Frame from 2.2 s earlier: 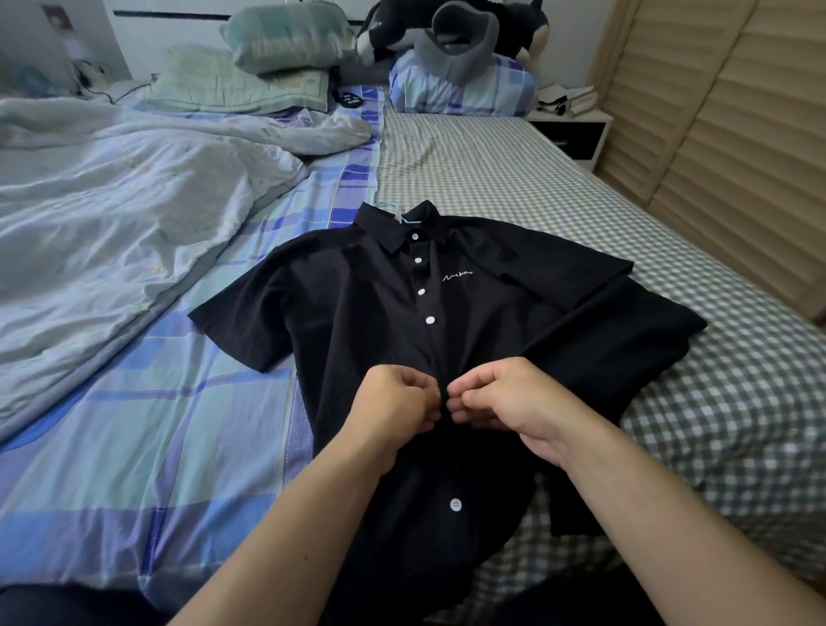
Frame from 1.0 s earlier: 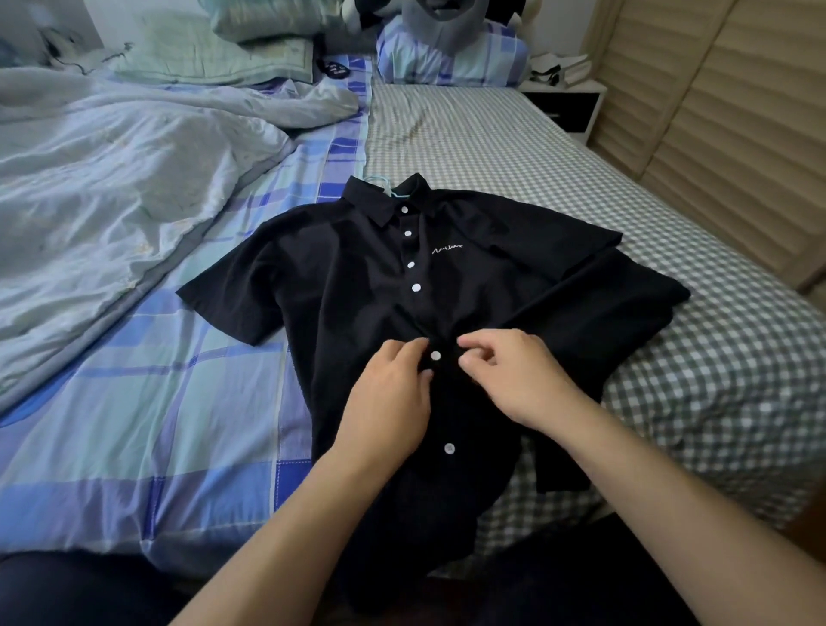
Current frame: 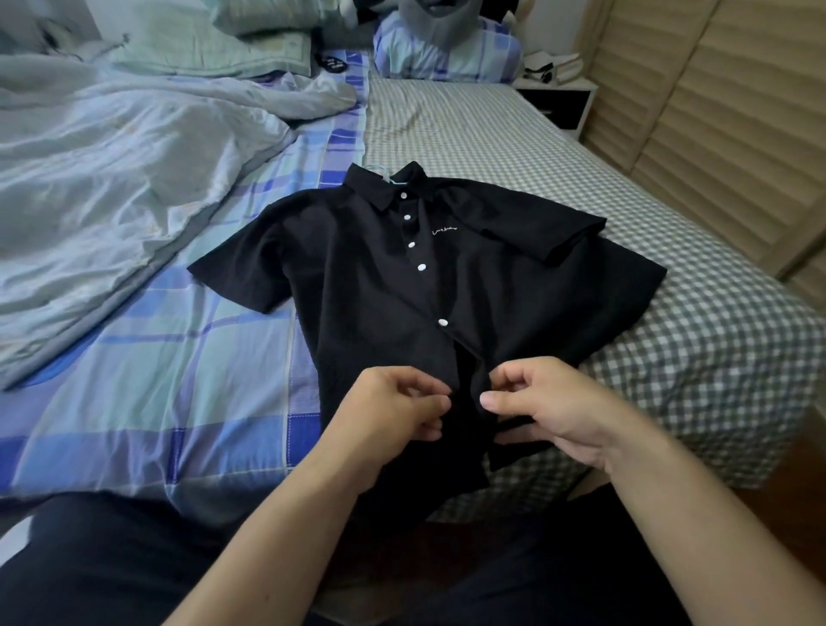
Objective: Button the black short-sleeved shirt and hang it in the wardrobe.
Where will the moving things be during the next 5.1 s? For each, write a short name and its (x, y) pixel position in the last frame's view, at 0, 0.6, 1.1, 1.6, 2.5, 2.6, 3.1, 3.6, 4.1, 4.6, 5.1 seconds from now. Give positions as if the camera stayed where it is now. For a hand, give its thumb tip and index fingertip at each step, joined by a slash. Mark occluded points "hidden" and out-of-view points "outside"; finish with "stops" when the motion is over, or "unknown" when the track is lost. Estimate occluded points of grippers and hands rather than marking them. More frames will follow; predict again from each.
black short-sleeved shirt: (432, 310) (439, 312) (437, 314) (437, 316) (437, 317) (438, 316) (437, 319) (437, 317) (438, 318) (436, 313) (413, 258)
light blue hanger: (388, 178) (388, 178) (388, 178) (388, 178) (388, 178) (388, 178) (388, 178) (388, 178) (388, 178) (390, 167) (388, 160)
left hand: (444, 403)/(446, 400) (469, 403)/(469, 401) (472, 401)/(470, 402) (467, 401)/(467, 402) (464, 408)/(466, 391) (467, 405)/(467, 397) (472, 393)/(455, 389) (462, 399)/(442, 380) (465, 396)/(453, 392) (343, 219)/(350, 218) (321, 203)/(329, 204)
right hand: (480, 403)/(476, 406) (500, 411)/(485, 391) (476, 412)/(478, 385) (475, 412)/(474, 394) (485, 395)/(469, 383) (478, 395)/(469, 384) (472, 401)/(470, 386) (470, 390)/(468, 395) (474, 382)/(489, 410) (492, 181)/(484, 177) (462, 188)/(463, 180)

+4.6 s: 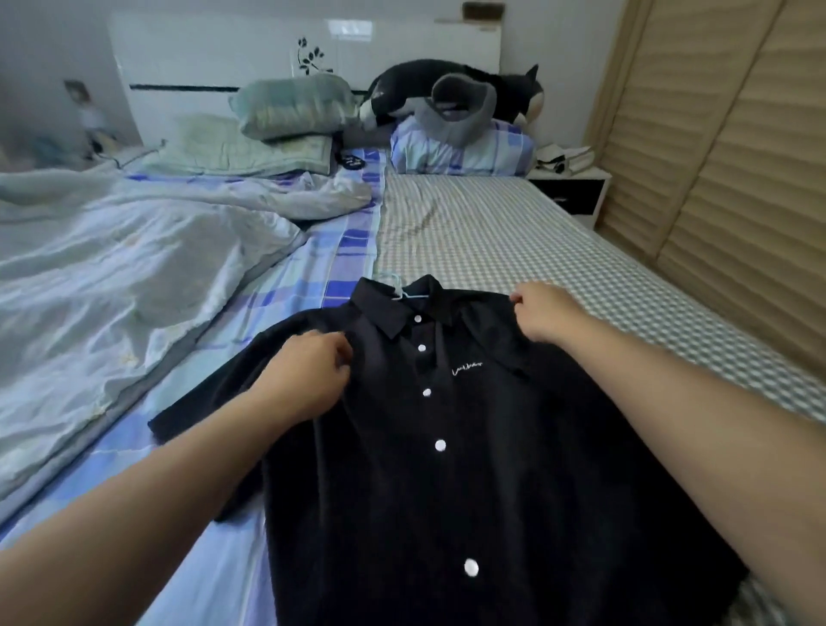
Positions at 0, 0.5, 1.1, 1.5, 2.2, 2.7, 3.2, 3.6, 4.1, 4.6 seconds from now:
black short-sleeved shirt: (458, 484) (431, 424) outside hidden hidden hidden hidden hidden hidden hidden
light blue hanger: (401, 294) (399, 258) outside hidden hidden hidden hidden hidden hidden hidden
left hand: (341, 366)/(350, 362) (318, 341)/(327, 342) outside unknown
right hand: (523, 307)/(512, 299) (485, 303)/(484, 291) outside unknown

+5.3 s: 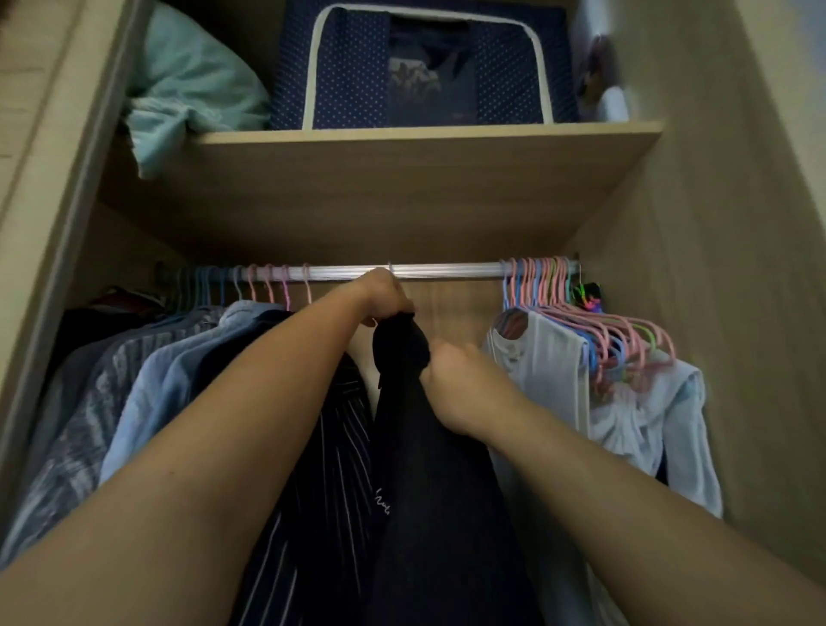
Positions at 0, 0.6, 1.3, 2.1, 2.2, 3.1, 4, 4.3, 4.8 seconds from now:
black short-sleeved shirt: (439, 503) (377, 574) outside hidden hidden hidden hidden hidden hidden
light blue hanger: (391, 274) (365, 297) (341, 297) hidden hidden hidden hidden hidden hidden
slatted wooden sliding wardrobe door: (39, 194) (39, 194) outside (317, 610) outside hidden hidden hidden hidden
left hand: (414, 309)/(396, 314) (152, 393)/(143, 350) (15, 608)/outside outside outside unknown
right hand: (432, 369)/(433, 371) (385, 384)/(393, 371) (346, 510)/(358, 434) outside outside unknown

